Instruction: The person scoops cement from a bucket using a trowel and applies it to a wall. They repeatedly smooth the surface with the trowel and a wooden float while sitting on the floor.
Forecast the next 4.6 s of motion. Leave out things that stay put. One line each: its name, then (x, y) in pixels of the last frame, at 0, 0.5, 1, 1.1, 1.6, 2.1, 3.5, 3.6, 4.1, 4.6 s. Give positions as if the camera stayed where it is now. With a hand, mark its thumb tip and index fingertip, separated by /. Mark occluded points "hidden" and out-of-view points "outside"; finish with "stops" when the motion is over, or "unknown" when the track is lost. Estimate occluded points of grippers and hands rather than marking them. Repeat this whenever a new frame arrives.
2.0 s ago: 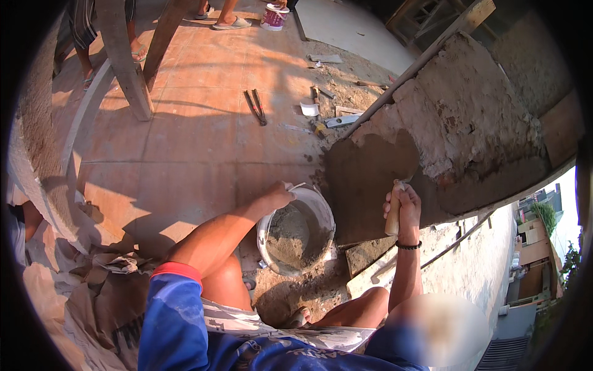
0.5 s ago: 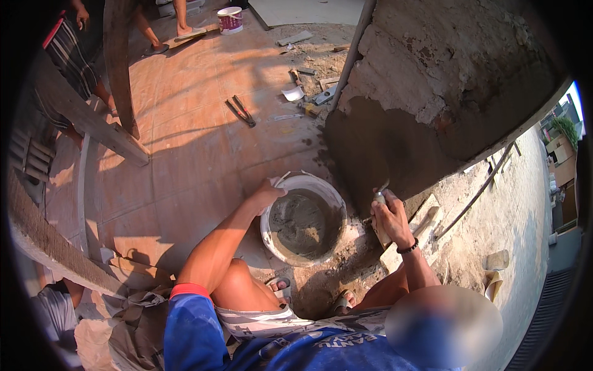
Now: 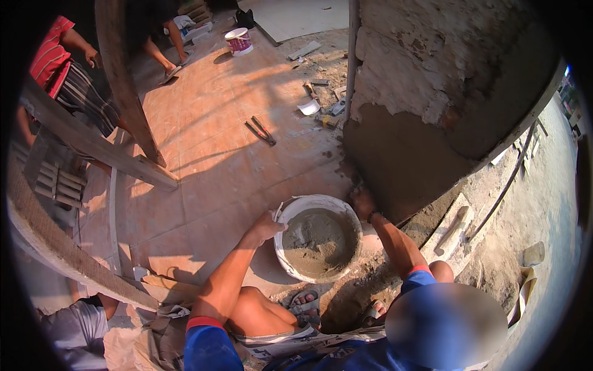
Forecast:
steel trowel with wooden handle: (355, 179) (366, 165) (363, 235) (359, 230) (363, 256) (349, 259) (463, 180) (475, 180) (530, 204) (448, 168)
white cement bucket: (318, 238) (319, 239) (335, 239) (336, 242) (338, 249) (342, 245) (336, 237) (338, 236) (337, 238) (331, 233)
left hand: (289, 226)/(288, 220) (291, 225)/(290, 217) (324, 216)/(325, 207) (331, 219)/(333, 208) (339, 224)/(341, 211) (344, 216)/(346, 206) (326, 205)/(326, 196) (328, 205)/(328, 196) (327, 206)/(327, 197) (321, 200)/(323, 194)
right hand: (353, 199)/(355, 196) (361, 184)/(362, 187) (382, 259)/(381, 251) (370, 254)/(373, 249) (389, 268)/(379, 260) (378, 265)/(363, 256) (461, 224)/(455, 207) (472, 222)/(466, 204) (505, 259)/(503, 227) (441, 201)/(438, 205)

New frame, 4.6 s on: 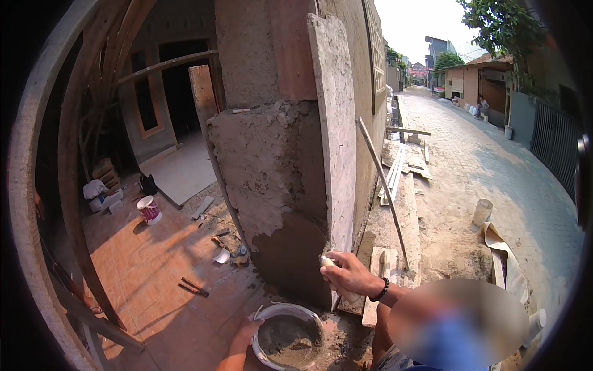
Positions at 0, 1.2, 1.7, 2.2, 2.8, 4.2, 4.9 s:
steel trowel with wooden handle: (317, 247) (342, 275) (354, 252) (323, 238) (335, 275) (324, 311) (315, 348)
white cement bucket: (288, 338) (293, 337) (294, 338) (293, 339) (296, 339) (291, 341) (300, 344)
left hand: (265, 318)/(265, 313) (268, 319)/(268, 314) (271, 319)/(269, 314) (271, 319)/(269, 314) (271, 320)/(271, 313) (270, 320)/(269, 315) (286, 324)/(288, 318)
right hand: (324, 268)/(327, 271) (349, 295)/(355, 294) (364, 287)/(359, 280) (335, 254)/(335, 257) (349, 297)/(350, 298) (347, 329)/(343, 322) (343, 352)/(337, 347)

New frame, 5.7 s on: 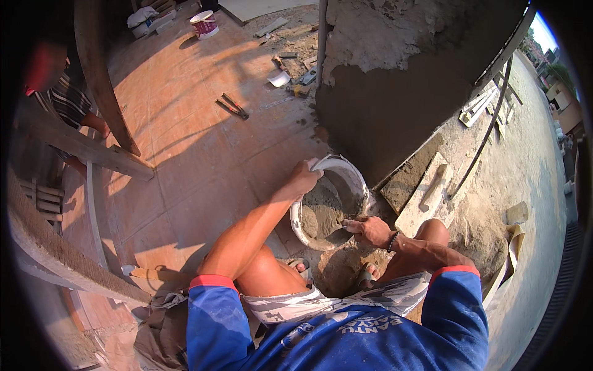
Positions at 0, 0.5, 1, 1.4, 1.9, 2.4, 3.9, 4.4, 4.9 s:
steel trowel with wooden handle: (332, 221) (348, 210) (357, 139) (391, 97) (451, 112) (371, 101) (383, 140) (469, 142) (354, 198)
left hand: (319, 169)/(318, 163) (307, 167)/(302, 160) (309, 169)/(306, 159) (309, 166)/(304, 158) (310, 169)/(306, 161) (313, 169)/(312, 161) (309, 170)/(304, 162) (306, 169)/(306, 162) (320, 176)/(318, 167)
right hand: (358, 236)/(344, 222) (365, 234)/(359, 215) (359, 182)/(361, 156) (395, 124)/(391, 111) (460, 148)/(450, 129) (375, 123)/(372, 119) (391, 169)/(382, 159) (472, 183)/(461, 165) (363, 221)/(363, 219)

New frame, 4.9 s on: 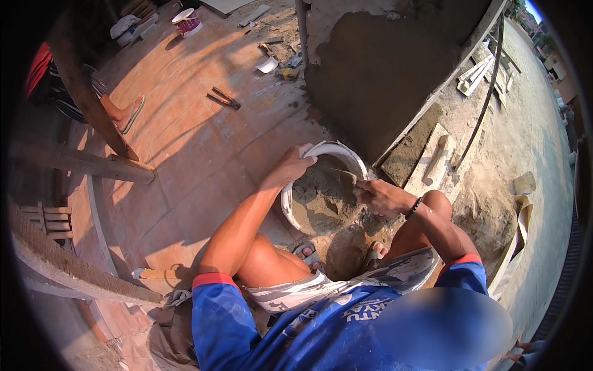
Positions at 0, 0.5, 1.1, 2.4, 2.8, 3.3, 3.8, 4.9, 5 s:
steel trowel with wooden handle: (350, 178) (337, 198) (328, 203) (323, 91) (338, 76) (313, 99) (325, 69) (326, 75) (333, 74)
white cement bucket: (324, 190) (327, 192) (331, 188) (274, 158) (276, 162) stops
left hand: (314, 159)/(312, 150) (321, 163)/(322, 152) (322, 156)/(323, 150) (250, 144)/(245, 138) (253, 147)/(246, 141) (263, 142)/(257, 136) (263, 142)/(256, 135) (268, 143)/(263, 135) (269, 145)/(265, 136)
right hand: (362, 201)/(362, 199) (370, 207)/(363, 200) (352, 220)/(339, 206) (325, 102)/(324, 100) (346, 85)/(342, 83) (315, 110)/(314, 109) (330, 74)/(328, 76) (333, 84)/(329, 83) (341, 86)/(336, 81)

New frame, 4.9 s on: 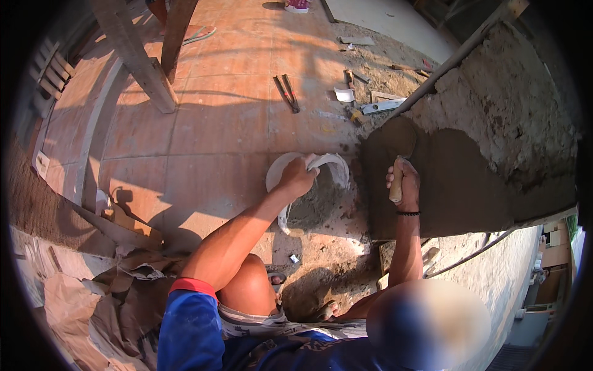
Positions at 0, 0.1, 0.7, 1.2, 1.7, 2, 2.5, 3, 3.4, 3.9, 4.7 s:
steel trowel with wooden handle: (400, 150) (408, 156) (412, 165) (381, 220) (359, 218) (357, 208) (351, 193) (383, 154) (397, 143) (387, 153) (423, 161)
left hand: (317, 170)/(316, 159) (317, 171)/(317, 161) (315, 173)/(314, 160) (306, 163)/(307, 155) (298, 161)/(294, 152) (300, 162)/(299, 155) (298, 162)/(298, 153) (299, 159)/(300, 153) (305, 162)/(302, 153) (297, 160)/(292, 150) (297, 163)/(295, 153)
right hand: (401, 162)/(397, 158) (409, 171)/(406, 163) (414, 179)/(410, 175) (376, 243)/(378, 234) (348, 238)/(351, 239) (346, 227)/(351, 226) (344, 210)/(345, 212) (370, 179)/(377, 171) (389, 150)/(385, 152) (377, 167)/(379, 164) (417, 176)/(415, 174)

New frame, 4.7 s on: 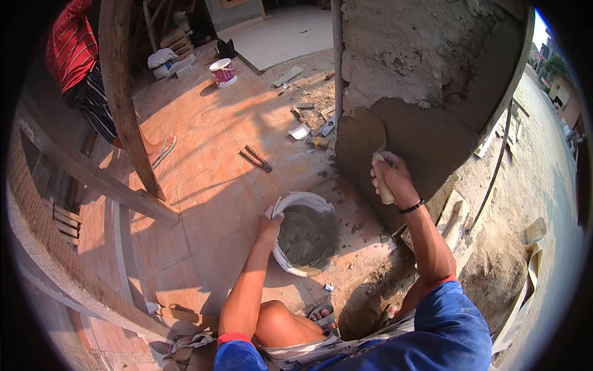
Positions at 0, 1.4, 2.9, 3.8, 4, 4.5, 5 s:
steel trowel with wooden handle: (372, 147) (353, 234) (346, 168) (402, 150) (390, 167) (400, 156) (355, 127)
white cement bucket: (304, 234) (331, 241) (325, 232) stops
left hand: (283, 214)/(279, 207) (315, 222)/(313, 209) (299, 211)/(298, 207) (302, 208)/(303, 206) (304, 207)/(303, 204) (303, 206)/(301, 204) (310, 207)/(305, 203)
right hand: (375, 162)/(373, 162) (382, 249)/(374, 241) (352, 205)/(351, 189) (407, 173)/(402, 162) (392, 192)/(390, 175) (402, 180)/(395, 169) (356, 138)/(355, 140)

